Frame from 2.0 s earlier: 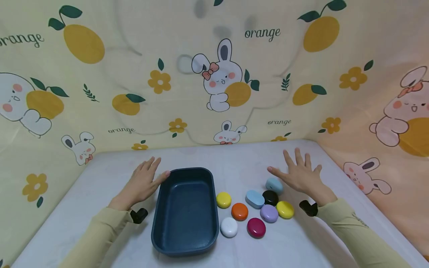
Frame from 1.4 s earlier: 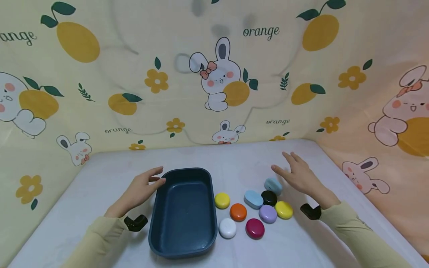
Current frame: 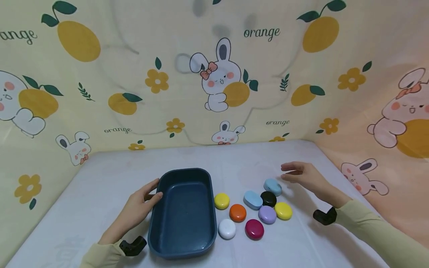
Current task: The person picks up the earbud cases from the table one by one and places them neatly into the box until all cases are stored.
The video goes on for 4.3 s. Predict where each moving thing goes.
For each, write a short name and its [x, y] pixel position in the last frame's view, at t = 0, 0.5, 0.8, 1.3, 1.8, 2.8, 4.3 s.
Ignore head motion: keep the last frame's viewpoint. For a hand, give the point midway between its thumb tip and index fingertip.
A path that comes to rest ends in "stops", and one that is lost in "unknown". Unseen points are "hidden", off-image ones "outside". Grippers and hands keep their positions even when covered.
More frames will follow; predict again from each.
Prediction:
light blue oval earbud case: [273, 187] [273, 187] [273, 187] [273, 187] [271, 184] [270, 183] [194, 187]
right hand: [284, 171] [282, 178] [281, 180] [278, 183] [277, 183] [275, 181] [201, 186]

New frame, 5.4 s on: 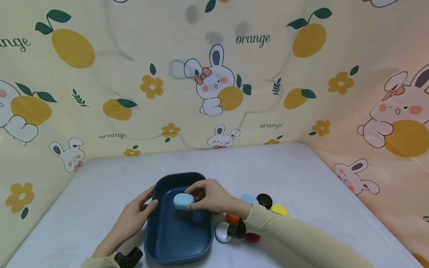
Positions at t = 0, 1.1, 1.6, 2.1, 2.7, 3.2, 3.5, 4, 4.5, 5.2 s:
light blue oval earbud case: [184, 201] [185, 211] stops
right hand: [190, 201] [195, 193] [222, 180] [257, 180] [281, 191] [289, 200] [289, 204] [288, 206] [285, 208] [282, 210]

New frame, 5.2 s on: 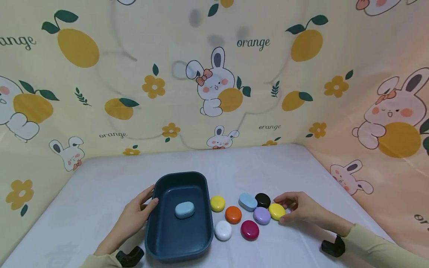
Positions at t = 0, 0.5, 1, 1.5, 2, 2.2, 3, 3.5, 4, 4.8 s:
yellow round earbud case: [277, 211] [277, 212] [277, 212] [279, 209] [275, 201] [266, 196] [215, 200] [193, 215] [191, 216] [192, 220]
right hand: [280, 209] [279, 210] [279, 210] [281, 208] [277, 201] [269, 196] [219, 199] [197, 214] [195, 216] [196, 219]

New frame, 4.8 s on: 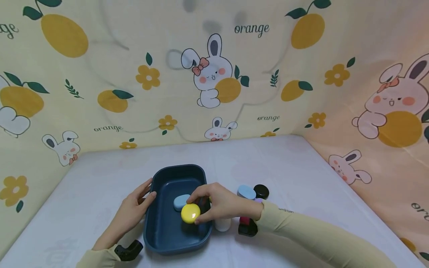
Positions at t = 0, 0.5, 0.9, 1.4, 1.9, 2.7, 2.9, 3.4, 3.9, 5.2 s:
black round earbud case: [261, 192] [261, 192] [261, 192] [261, 192] [261, 192] [260, 192] [260, 192] [260, 192] [261, 191] [218, 184]
right hand: [195, 213] [220, 186] [254, 178] [270, 186] [267, 190] [266, 192] [265, 192] [264, 192] [264, 191] [223, 184]

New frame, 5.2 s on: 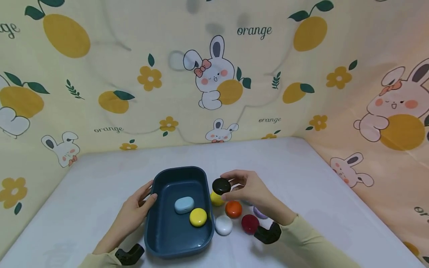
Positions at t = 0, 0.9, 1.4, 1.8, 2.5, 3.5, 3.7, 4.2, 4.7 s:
black round earbud case: [221, 186] [181, 214] [181, 215] [168, 218] stops
right hand: [225, 187] [185, 213] [185, 214] [188, 208] [190, 206] [240, 182] [251, 183] [268, 190] [269, 197]

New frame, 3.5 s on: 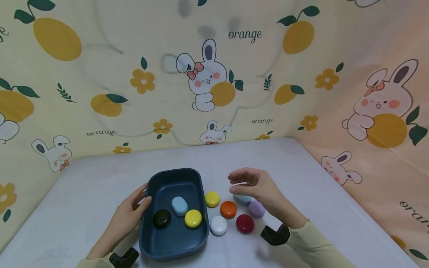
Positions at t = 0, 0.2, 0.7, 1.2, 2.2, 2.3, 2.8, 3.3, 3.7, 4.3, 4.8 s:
right hand: [234, 182] [244, 183] [262, 190] [262, 196] [259, 201] [259, 202] [258, 205] [257, 207] [257, 209] [259, 206] [261, 202]

